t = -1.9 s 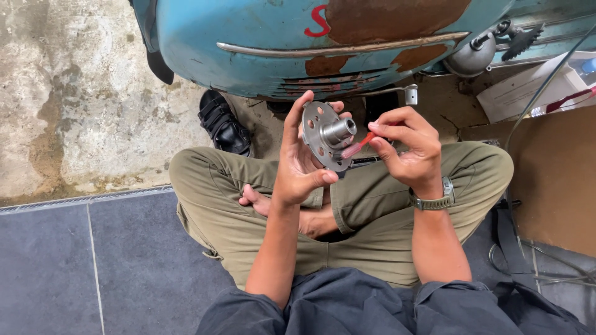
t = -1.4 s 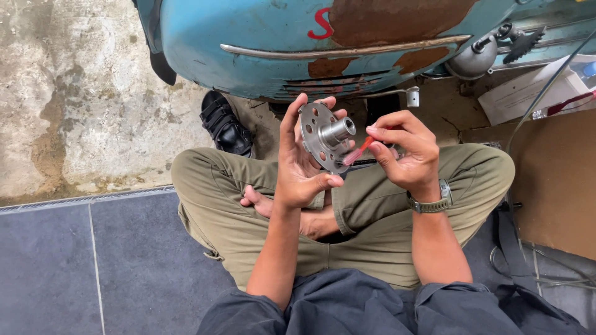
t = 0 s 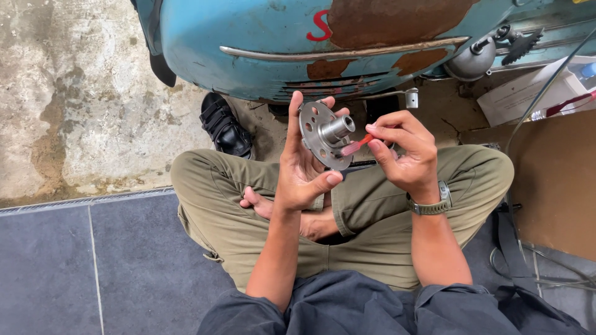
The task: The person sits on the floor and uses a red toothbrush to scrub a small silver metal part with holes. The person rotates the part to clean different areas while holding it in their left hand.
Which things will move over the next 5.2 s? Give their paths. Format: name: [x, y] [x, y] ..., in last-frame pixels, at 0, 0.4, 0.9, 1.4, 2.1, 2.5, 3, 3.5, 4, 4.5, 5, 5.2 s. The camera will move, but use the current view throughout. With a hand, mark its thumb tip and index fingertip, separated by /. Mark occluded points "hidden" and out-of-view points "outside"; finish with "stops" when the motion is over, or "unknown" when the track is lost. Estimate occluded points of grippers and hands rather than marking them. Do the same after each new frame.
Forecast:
left hand: [343, 177]/[297, 94] [347, 176]/[291, 94] [344, 176]/[281, 96] [351, 179]/[288, 95] [351, 179]/[292, 96] [352, 179]/[291, 96] [345, 177]/[286, 97] stops

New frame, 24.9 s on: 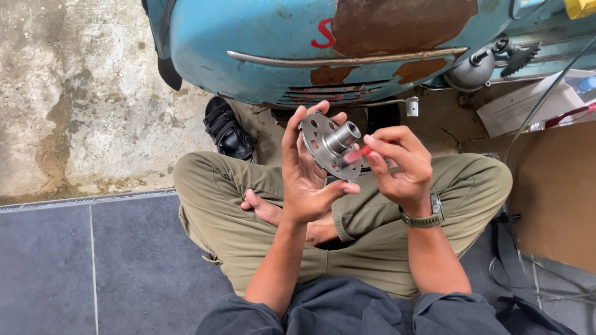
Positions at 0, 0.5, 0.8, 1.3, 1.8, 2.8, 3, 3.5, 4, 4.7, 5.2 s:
silver metal disc with holes and hub: [332, 144] [333, 145] [333, 146] [332, 146] [331, 146] [322, 69] [315, 62] [318, 59] [316, 64] [315, 67] [316, 70]
red toothbrush: [366, 149] [366, 148] [367, 151] [368, 147] [367, 150] [365, 84] [363, 80] [360, 84] [362, 93] [367, 87] [366, 88]
left hand: [358, 187]/[300, 107] [360, 190]/[301, 107] [359, 190]/[301, 107] [359, 191]/[300, 107] [359, 192]/[299, 106] [351, 124]/[290, 33] [342, 109]/[281, 27] [339, 109]/[288, 26] [327, 114]/[290, 29] [312, 110]/[293, 31] [311, 113]/[299, 30]
right hand: [369, 152]/[364, 140] [367, 149]/[363, 138] [369, 152]/[364, 140] [369, 149]/[365, 138] [369, 151]/[365, 139] [369, 88]/[370, 70] [367, 87]/[368, 69] [362, 90]/[364, 70] [365, 97]/[368, 77] [370, 91]/[375, 72] [369, 89]/[375, 71]

